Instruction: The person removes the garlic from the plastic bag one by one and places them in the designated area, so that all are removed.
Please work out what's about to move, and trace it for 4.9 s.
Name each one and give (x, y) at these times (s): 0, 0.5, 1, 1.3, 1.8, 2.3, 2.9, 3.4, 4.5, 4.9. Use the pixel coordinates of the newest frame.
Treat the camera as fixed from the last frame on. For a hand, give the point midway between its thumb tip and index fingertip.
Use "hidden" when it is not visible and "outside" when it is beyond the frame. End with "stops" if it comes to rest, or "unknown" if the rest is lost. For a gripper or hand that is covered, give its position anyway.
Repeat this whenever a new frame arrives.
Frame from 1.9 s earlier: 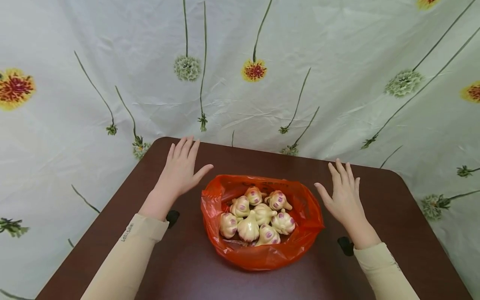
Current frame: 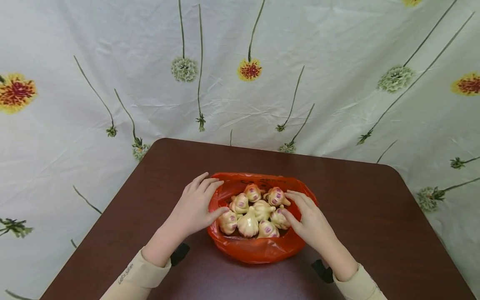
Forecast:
garlic bulb: (281, 219) (281, 219) (281, 217) (283, 219) (285, 219) (286, 214) (313, 185) (327, 194) (322, 207) (321, 207)
left hand: (216, 196) (214, 204) (210, 209) stops
right hand: (274, 203) (265, 203) (269, 213) (269, 217) (272, 217) (275, 210) (302, 184) (316, 191) (310, 207) (313, 204)

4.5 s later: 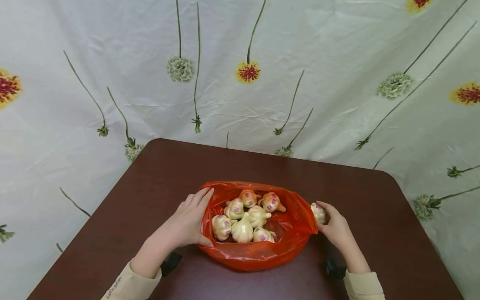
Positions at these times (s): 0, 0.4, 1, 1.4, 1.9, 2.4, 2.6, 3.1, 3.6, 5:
garlic bulb: (271, 202) (271, 202) (271, 202) (271, 202) (271, 202) (270, 203) (270, 203) (270, 206) (276, 203) (339, 207)
right hand: (306, 213) (310, 210) (290, 195) (264, 200) (259, 198) (262, 200) (261, 204) (259, 211) (266, 204) (330, 204)

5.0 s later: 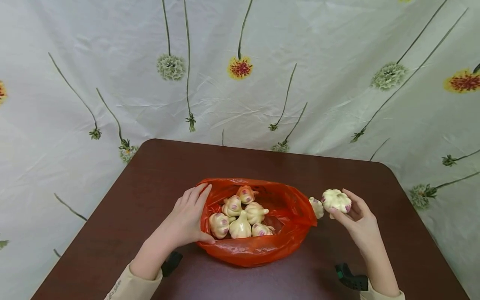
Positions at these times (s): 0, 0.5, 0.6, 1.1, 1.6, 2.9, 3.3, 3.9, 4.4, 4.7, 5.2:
garlic bulb: (336, 202) (337, 220) (334, 222) (328, 222) (326, 226) stops
garlic bulb: (255, 212) (255, 212) (255, 212) (255, 212) (255, 212) (255, 212) (255, 212) (253, 215) (260, 210) (262, 202) (297, 179)
right hand: (327, 198) (325, 216) (323, 218) (317, 219) (313, 203) (244, 199) (243, 207) (242, 214) (247, 208) (249, 200) (286, 177)

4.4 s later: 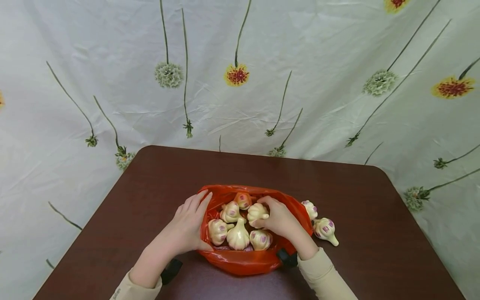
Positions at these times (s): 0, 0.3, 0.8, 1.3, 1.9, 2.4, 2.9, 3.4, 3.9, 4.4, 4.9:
garlic bulb: (258, 215) (260, 206) (294, 183) (330, 188) (327, 207) (325, 210) stops
right hand: (245, 213) (247, 204) (283, 181) (322, 183) (318, 202) (315, 207) (312, 189) (276, 186) (249, 198) (240, 201) (234, 197)

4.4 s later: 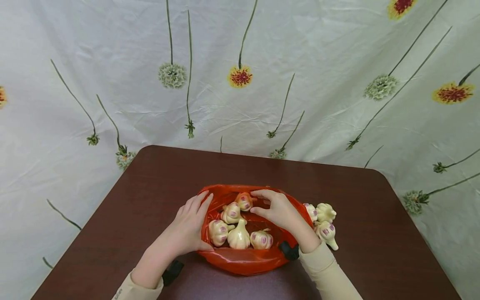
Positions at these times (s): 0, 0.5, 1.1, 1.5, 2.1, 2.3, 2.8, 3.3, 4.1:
garlic bulb: (244, 201) (244, 202) (244, 202) (246, 204) (254, 203) (255, 203) (260, 203) (305, 197) (356, 221)
right hand: (241, 201) (235, 198) (233, 202) (234, 204) (242, 200) (245, 199) (252, 201) (300, 193) (350, 216)

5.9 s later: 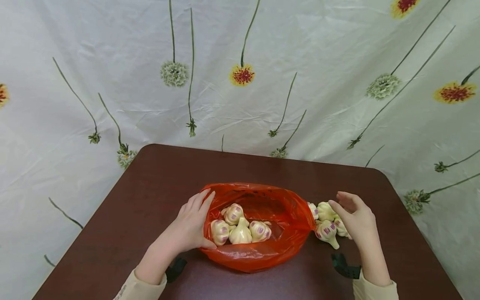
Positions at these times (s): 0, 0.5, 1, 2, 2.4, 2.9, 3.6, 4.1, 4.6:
garlic bulb: (260, 231) (260, 231) (260, 231) (259, 232) (260, 229) (270, 215) (316, 201) (346, 221) (353, 241)
right hand: (324, 196) (284, 185) (245, 201) (243, 229) (244, 229) (256, 211) (304, 195) (334, 213) (342, 232)

